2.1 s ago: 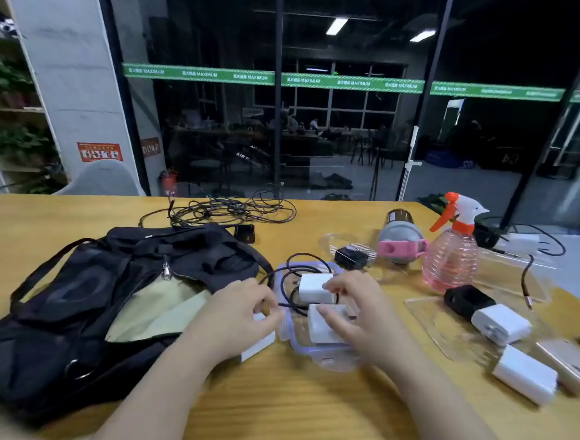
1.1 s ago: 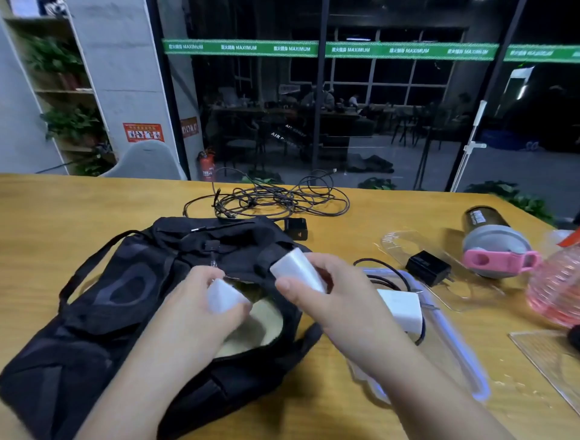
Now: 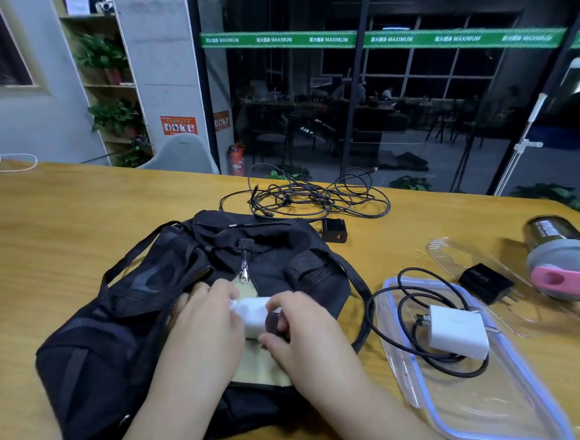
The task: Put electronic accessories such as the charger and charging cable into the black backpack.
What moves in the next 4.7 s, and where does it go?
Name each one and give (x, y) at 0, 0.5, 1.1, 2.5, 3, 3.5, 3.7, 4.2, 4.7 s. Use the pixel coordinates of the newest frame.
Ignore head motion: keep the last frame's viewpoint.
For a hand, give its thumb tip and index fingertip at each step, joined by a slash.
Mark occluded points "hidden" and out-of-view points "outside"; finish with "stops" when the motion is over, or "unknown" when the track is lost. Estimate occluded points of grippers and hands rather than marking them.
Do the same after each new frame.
black backpack: (199, 322) (202, 321) (205, 317) (212, 307) (216, 313) (219, 318) (214, 320) (208, 326) (209, 320)
large white charger: (220, 320) (211, 328) stops
white charger: (254, 316) (257, 299) (264, 300) (260, 305) stops
white charger: (457, 332) (457, 332) (457, 332) (418, 288) (243, 283) (237, 285) (228, 283) (249, 281) (249, 281)
left hand: (225, 301)/(236, 282) (288, 316)/(261, 277) (254, 268)/(249, 239) (231, 257)/(247, 252) unknown
right hand: (255, 329)/(256, 300) (304, 325)/(283, 332) (310, 273)/(296, 264) (393, 296)/(392, 261) (231, 293)/(241, 272) (239, 289)/(239, 257) (236, 284)/(237, 265) (376, 259)/(368, 244) (476, 283)/(478, 255)

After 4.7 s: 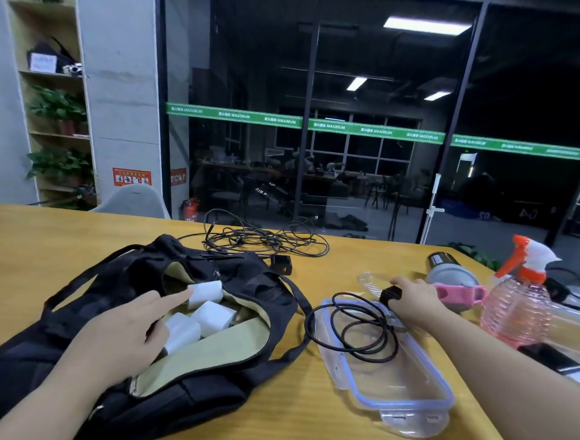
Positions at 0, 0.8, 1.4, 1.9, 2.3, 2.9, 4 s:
black backpack: (159, 340) (152, 343) (151, 343) (152, 346) (151, 347) (142, 347) (146, 336)
white charger: (205, 293) (205, 293) (205, 293) (188, 288) (175, 294) (160, 292) hidden
black charger: (391, 296) (273, 269) (148, 303) stops
black charger with orange port: (281, 264) (281, 264) (281, 264) (281, 264) (281, 264) hidden (266, 247)
left hand: (158, 323)/(191, 289) (155, 304)/(161, 265) (108, 292)/(109, 247) (116, 296)/(121, 248) (120, 297)/(124, 250) (147, 305)/(155, 250) (152, 308)/(162, 260)
right hand: (391, 300)/(391, 279) (259, 277)/(269, 255) (134, 312)/(169, 286) (192, 297)/(212, 293) (174, 299)/(198, 296) (236, 257)/(232, 265) (264, 260)/(269, 240)

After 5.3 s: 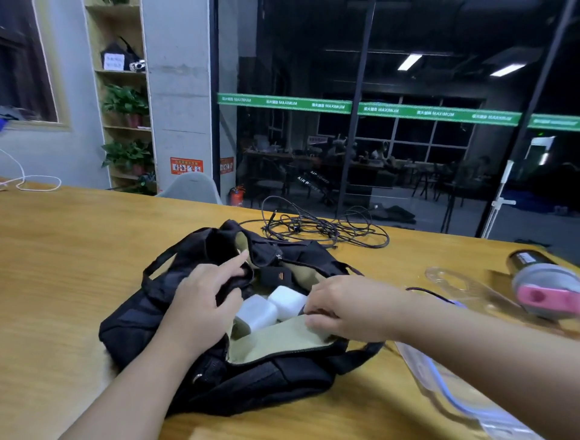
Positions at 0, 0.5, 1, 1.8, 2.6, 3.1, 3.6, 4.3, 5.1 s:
black backpack: (231, 322) (229, 319) (250, 318) (250, 318) (250, 318) (250, 318) (250, 318) (250, 318) (234, 310)
large white charger: hidden hidden outside outside outside (544, 369) (282, 290) (228, 301) hidden
rose-gold charger: hidden hidden outside hidden outside outside (471, 382) (300, 310) hidden
left hand: (239, 286)/(255, 246) (303, 302)/(317, 287) (494, 350)/(522, 343) outside outside (554, 398)/outside (297, 307)/(290, 268) (239, 303)/(231, 298) (280, 312)/(276, 310)
right hand: (303, 317)/(312, 319) (380, 362)/(360, 314) (558, 409)/(518, 363) outside outside outside (404, 368)/(394, 306) (276, 325)/(295, 281) (317, 304)/(317, 305)

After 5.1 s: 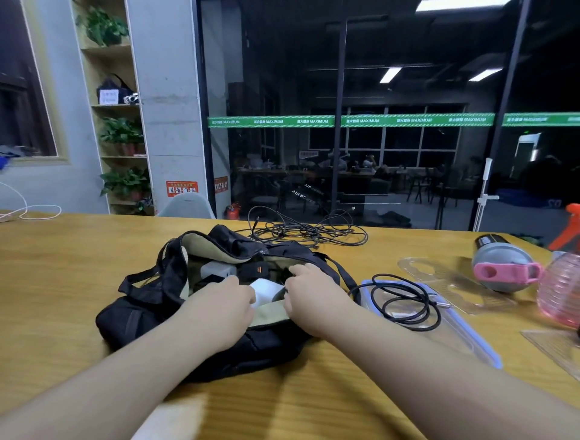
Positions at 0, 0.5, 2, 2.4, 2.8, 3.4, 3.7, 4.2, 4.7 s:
glossy black charger: outside outside outside outside outside outside outside (507, 282) (275, 237)
white charger: hidden hidden outside outside outside outside outside (568, 295) (425, 274)
left hand: (252, 297)/(251, 297) (283, 297)/(288, 260) (573, 340)/outside outside outside outside (533, 334)/outside (466, 262)/(515, 256) (236, 263)/(277, 219)
right hand: (286, 289)/(289, 291) (301, 296)/(287, 282) outside outside outside outside outside outside (457, 297)/(422, 263)

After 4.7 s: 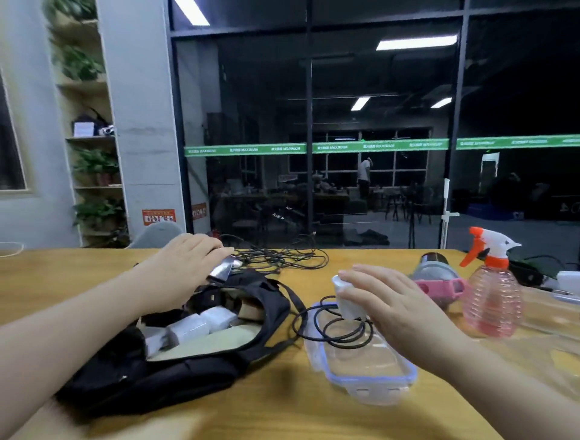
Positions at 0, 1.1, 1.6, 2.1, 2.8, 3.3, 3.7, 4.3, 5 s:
glossy black charger: (221, 269) (175, 309) (181, 300) (171, 297) hidden hidden hidden hidden hidden
white charger: (348, 296) (213, 313) (218, 299) (220, 297) (225, 298) (228, 298) (228, 298) hidden hidden
left hand: (182, 295)/(221, 252) (176, 304)/(177, 286) (176, 317)/(188, 321) (189, 315)/(192, 314) (258, 296)/(262, 296) (355, 300)/(355, 287) (439, 306)/(457, 273) outside (558, 294)/(549, 257)
right hand: (376, 315)/(339, 287) (209, 318)/(223, 308) (236, 305)/(225, 297) (227, 306)/(231, 286) (260, 295)/(255, 266) (362, 289)/(357, 250) (460, 297)/(448, 259) outside (568, 288)/(577, 256)

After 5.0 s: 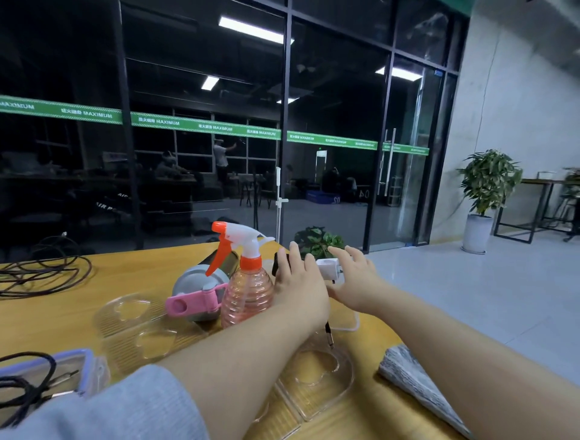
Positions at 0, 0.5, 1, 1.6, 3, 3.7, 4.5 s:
small black charger: (278, 264) (282, 256) (284, 256) (288, 257) (293, 227) (188, 177) hidden
small white charger: (328, 269) (327, 268) (326, 266) (329, 264) (347, 225) (262, 168) outside
short black cable: (328, 328) (328, 328) (328, 301) (341, 302) (353, 275) (271, 270) hidden
left hand: (308, 288)/(306, 247) (307, 278)/(302, 259) (299, 281)/(305, 264) (310, 282)/(311, 259) (312, 258)/(331, 225) (203, 225)/(215, 173) unknown
right hand: (318, 279)/(329, 243) (318, 269)/(330, 245) (319, 275)/(331, 273) (325, 272)/(328, 261) (343, 239)/(350, 223) (264, 187)/(271, 158) outside

